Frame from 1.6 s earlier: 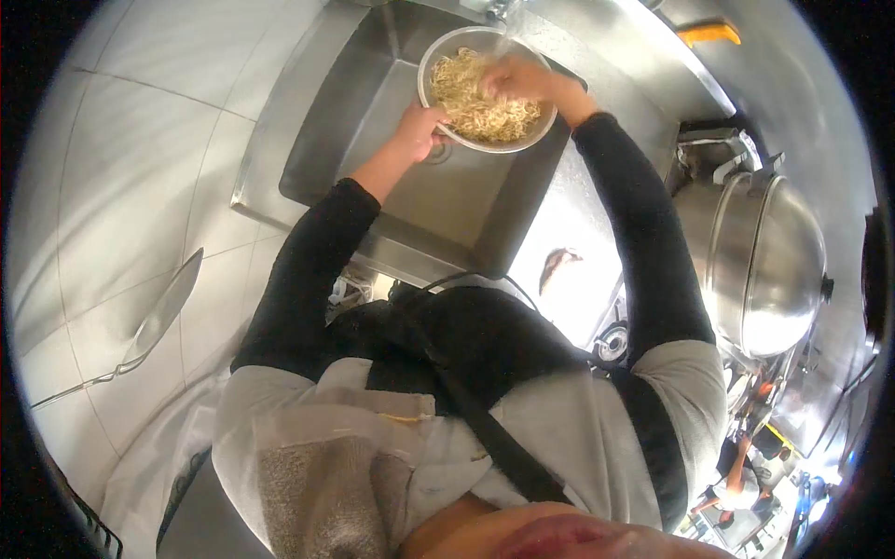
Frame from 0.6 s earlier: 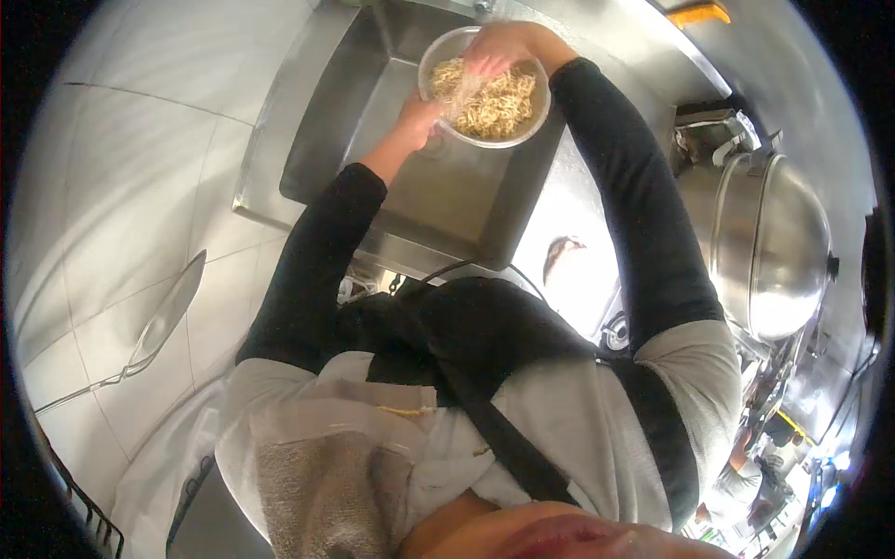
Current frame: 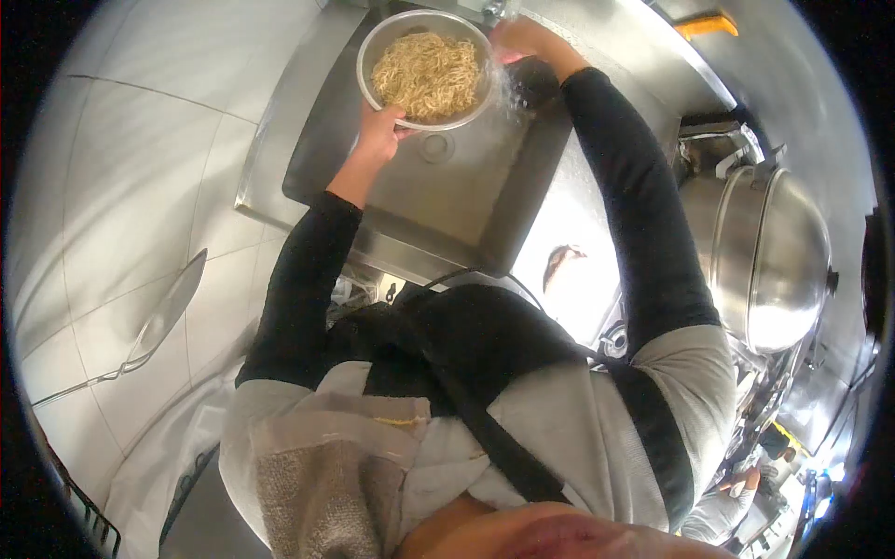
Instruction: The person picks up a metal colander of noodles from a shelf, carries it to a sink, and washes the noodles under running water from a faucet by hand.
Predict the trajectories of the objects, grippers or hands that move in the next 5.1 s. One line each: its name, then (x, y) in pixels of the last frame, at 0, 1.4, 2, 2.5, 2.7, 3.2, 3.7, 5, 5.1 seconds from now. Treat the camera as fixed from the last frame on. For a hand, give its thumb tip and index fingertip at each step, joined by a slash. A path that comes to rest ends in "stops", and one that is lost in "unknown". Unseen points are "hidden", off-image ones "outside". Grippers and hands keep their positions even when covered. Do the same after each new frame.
metal colander: (427, 70) (460, 83) (473, 77) (472, 74) (460, 87) (468, 85) (467, 90) (474, 92) (475, 89)
pile of yellow noodles: (425, 75) (452, 86) (467, 80) (460, 76) (459, 90) (459, 91) (461, 95) (469, 95) (469, 95)
left hand: (404, 109)/(390, 87) (431, 117)/(414, 87) (442, 112)/(435, 85) (439, 111)/(425, 83) (430, 121)/(416, 94) (434, 118)/(430, 97) (434, 124)/(423, 97) (442, 121)/(434, 96) (440, 121)/(432, 95)
right hand: (499, 52)/(505, 44) (482, 42)/(468, 40) (472, 63)/(476, 49) (475, 78)/(479, 34) (489, 63)/(465, 42) (479, 80)/(474, 50) (479, 61)/(462, 44) (481, 58)/(477, 48) (469, 51)/(475, 44)

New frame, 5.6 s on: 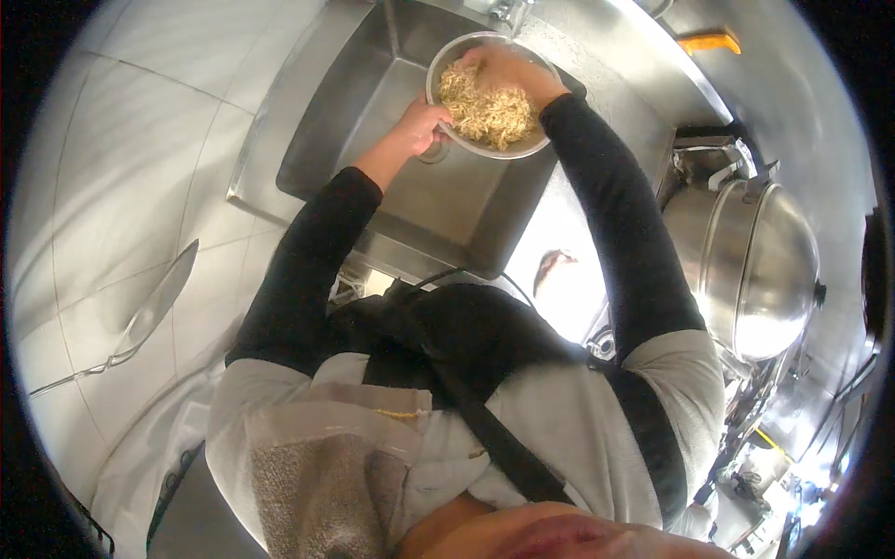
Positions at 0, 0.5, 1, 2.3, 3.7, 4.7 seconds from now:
metal colander: (494, 95) (491, 96) (497, 98) (465, 90) (461, 77) (479, 91)
pile of yellow noodles: (485, 108) (484, 101) (490, 109) (460, 95) (461, 80) (475, 95)
left hand: (450, 117)/(447, 90) (452, 120)/(446, 92) (456, 119)/(454, 97) (425, 114)/(414, 90) (433, 105)/(419, 83) (444, 119)/(434, 92)
right hand: (473, 81)/(464, 66) (486, 55)/(477, 49) (487, 96)/(485, 96) (496, 47)/(495, 42) (481, 56)/(472, 37) (495, 63)/(486, 46)

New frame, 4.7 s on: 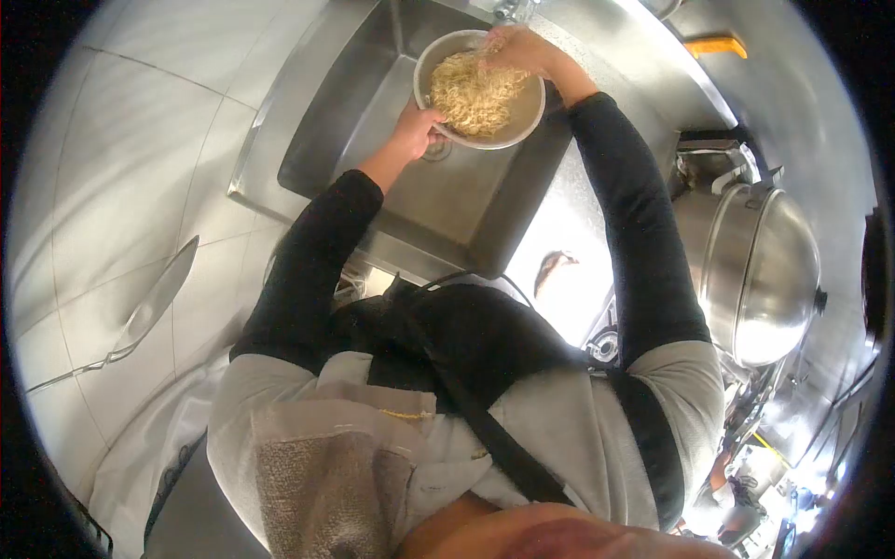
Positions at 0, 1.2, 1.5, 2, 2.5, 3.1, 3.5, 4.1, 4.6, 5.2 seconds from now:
metal colander: (480, 89) (478, 84) (483, 75) (477, 79) (489, 87) (483, 82) (494, 92) (501, 94) (464, 76) (468, 70)
pile of yellow noodles: (475, 94) (475, 92) (466, 83) (474, 82) (482, 93) (479, 87) (488, 98) (491, 106) (462, 84) (458, 76)
left hand: (445, 117)/(435, 89) (440, 111)/(434, 86) (441, 106)/(434, 83) (440, 107)/(433, 82) (449, 113)/(442, 84) (445, 108)/(437, 83) (451, 114)/(452, 87) (455, 114)/(452, 90) (427, 107)/(419, 87) (436, 105)/(425, 77)
right hand: (497, 61)/(488, 44) (489, 52)/(484, 38) (473, 103)/(459, 56) (498, 51)/(481, 36) (491, 73)/(480, 43) (483, 55)/(474, 41) (488, 64)/(486, 54) (479, 92)/(463, 60) (494, 73)/(474, 35) (479, 76)/(493, 52)

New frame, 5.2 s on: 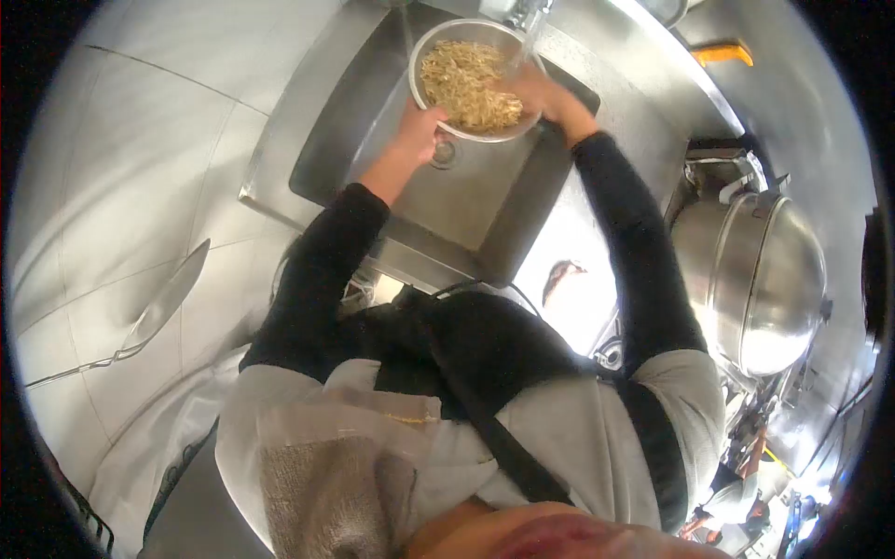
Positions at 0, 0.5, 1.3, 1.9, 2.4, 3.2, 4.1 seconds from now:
metal colander: (478, 80) (482, 92) (511, 135) (593, 168) (615, 172) (503, 92) (490, 100)
pile of yellow noodles: (468, 85) (478, 95) (500, 134) (589, 158) (607, 161) (493, 97) (486, 108)
left hand: (447, 114)/(436, 86) (450, 125)/(440, 97) (453, 155)/(449, 130) (493, 195)/(480, 151) (498, 192)/(495, 169) (467, 116)/(461, 95) (452, 124)/(448, 106)
right hand: (489, 86)/(502, 61) (499, 69)/(493, 52) (562, 89)/(573, 70) (686, 241)/(694, 204) (700, 237)/(709, 199) (467, 73)/(460, 64) (491, 76)/(478, 62)

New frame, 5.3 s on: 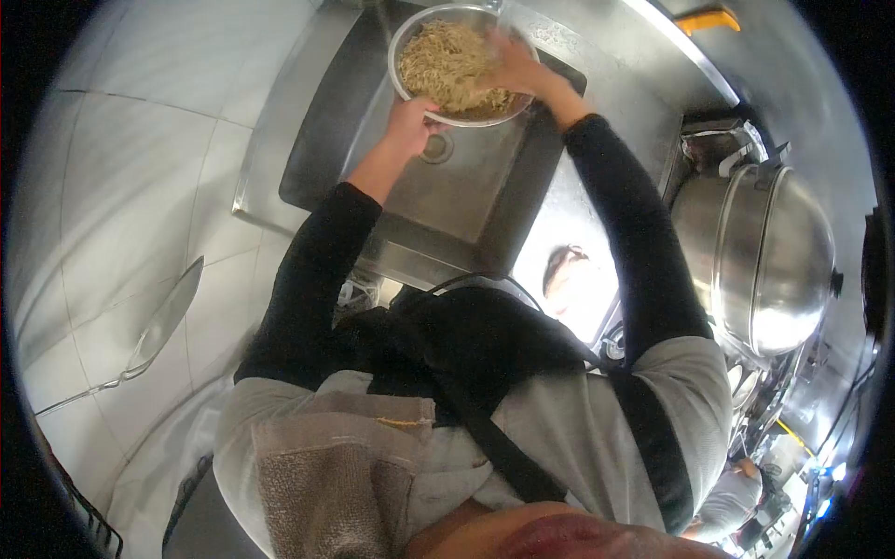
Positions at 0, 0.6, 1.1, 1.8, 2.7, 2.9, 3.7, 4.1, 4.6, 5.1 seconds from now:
metal colander: (464, 64) (468, 84) (464, 90) (468, 75) (465, 88) (452, 80) (452, 82) (454, 83) (461, 82) (479, 90)
pile of yellow noodles: (453, 67) (461, 88) (454, 90) (458, 73) (458, 94) (436, 84) (447, 79) (445, 83) (454, 83) (471, 95)
left hand: (435, 106)/(425, 86) (435, 122)/(427, 97) (435, 122)/(429, 104) (436, 108)/(427, 85) (434, 125)/(426, 108) (428, 117)/(427, 110) (423, 120)/(409, 95) (426, 118)/(414, 94) (434, 118)/(430, 106) (440, 125)/(434, 98)
right hand: (475, 79)/(477, 24) (482, 49)/(473, 30) (469, 55)/(460, 46) (475, 104)/(446, 96) (462, 75)/(467, 48) (465, 97)/(458, 54) (480, 50)/(467, 31) (472, 52)/(457, 42) (473, 63)/(471, 52) (480, 75)/(469, 64)

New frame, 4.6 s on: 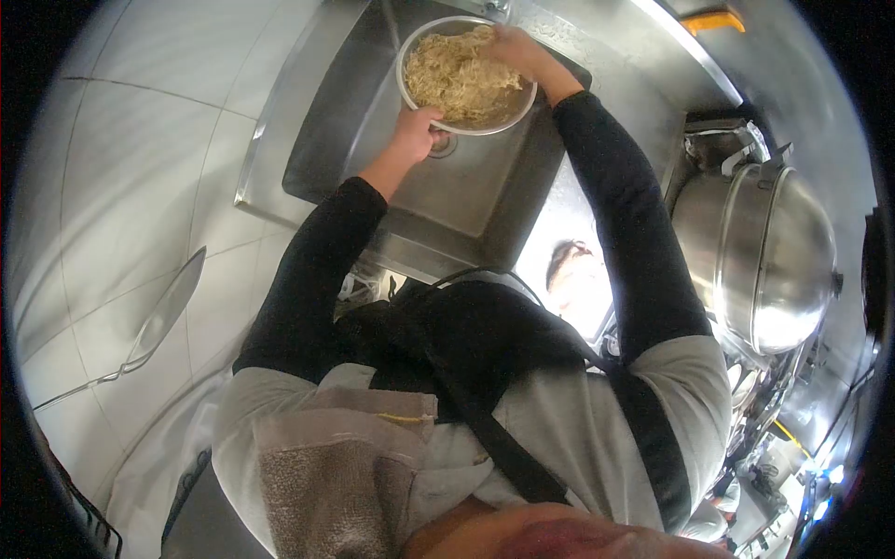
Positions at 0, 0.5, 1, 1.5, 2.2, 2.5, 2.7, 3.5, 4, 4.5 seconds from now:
metal colander: (467, 75) (485, 84) (475, 85) (487, 85) (512, 93) (510, 94) (516, 93) (416, 59) (486, 80) (489, 75)
pile of yellow noodles: (460, 77) (477, 89) (467, 89) (476, 87) (504, 110) (515, 104) (519, 102) (411, 67) (473, 77) (481, 72)
left hand: (440, 111)/(435, 99) (446, 118)/(440, 91) (442, 116)/(440, 101) (443, 111)/(442, 88) (466, 112)/(469, 96) (475, 109)/(478, 93) (475, 107)/(474, 90) (410, 102)/(407, 91) (456, 116)/(457, 106) (462, 120)/(461, 111)
right hand: (479, 57)/(477, 46) (486, 70)/(475, 58) (483, 54)/(474, 37) (487, 37)/(484, 38) (460, 82)/(459, 82) (470, 40)/(457, 47) (477, 38)/(465, 38) (470, 27)/(454, 29) (483, 98)/(486, 61) (485, 83)/(492, 63)

